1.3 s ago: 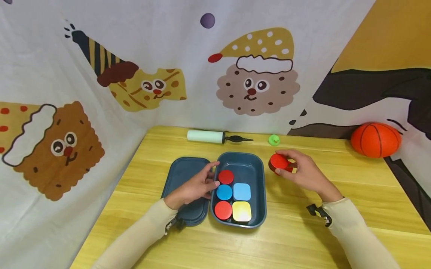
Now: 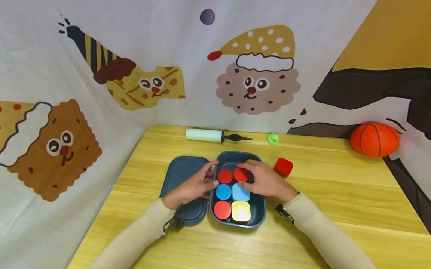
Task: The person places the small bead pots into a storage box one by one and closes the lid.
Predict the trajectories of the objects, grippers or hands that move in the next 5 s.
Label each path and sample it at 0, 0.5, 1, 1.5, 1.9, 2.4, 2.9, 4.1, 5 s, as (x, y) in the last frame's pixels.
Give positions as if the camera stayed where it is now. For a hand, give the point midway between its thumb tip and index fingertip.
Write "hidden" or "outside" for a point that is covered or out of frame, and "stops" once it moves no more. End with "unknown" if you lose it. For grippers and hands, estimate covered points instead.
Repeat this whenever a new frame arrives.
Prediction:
square red bead pot: (284, 167) (284, 167) (284, 167) (284, 167) (283, 168) (282, 168) (282, 163) (240, 157) (234, 164)
right hand: (239, 176) (238, 179) (251, 163) (275, 155) (284, 160) (285, 167) (285, 161) (240, 156) (236, 166)

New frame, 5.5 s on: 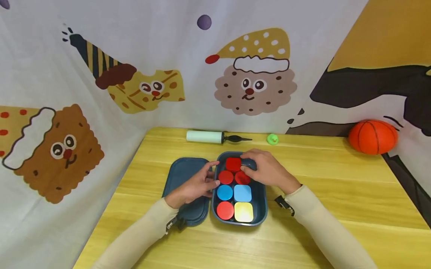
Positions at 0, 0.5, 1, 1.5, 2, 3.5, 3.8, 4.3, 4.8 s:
dark blue storage box lid: (187, 191) (187, 191) (187, 191) (187, 191) (185, 190) (206, 172) (220, 173) (230, 158) (238, 149)
left hand: (220, 171) (219, 169) (182, 177) (165, 185) (164, 187) (179, 180) (192, 181) (203, 171) (208, 157)
right hand: (242, 163) (228, 167) (201, 176) (193, 187) (195, 198) (235, 162) (250, 153) (261, 144) (268, 146)

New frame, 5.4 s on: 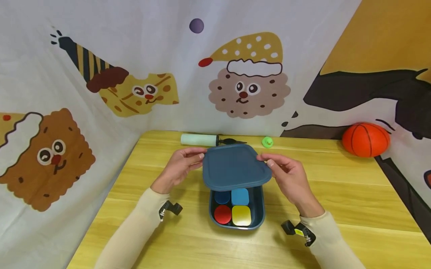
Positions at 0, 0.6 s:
dark blue storage box lid: (236, 167) (235, 178)
right hand: (265, 159) (262, 175)

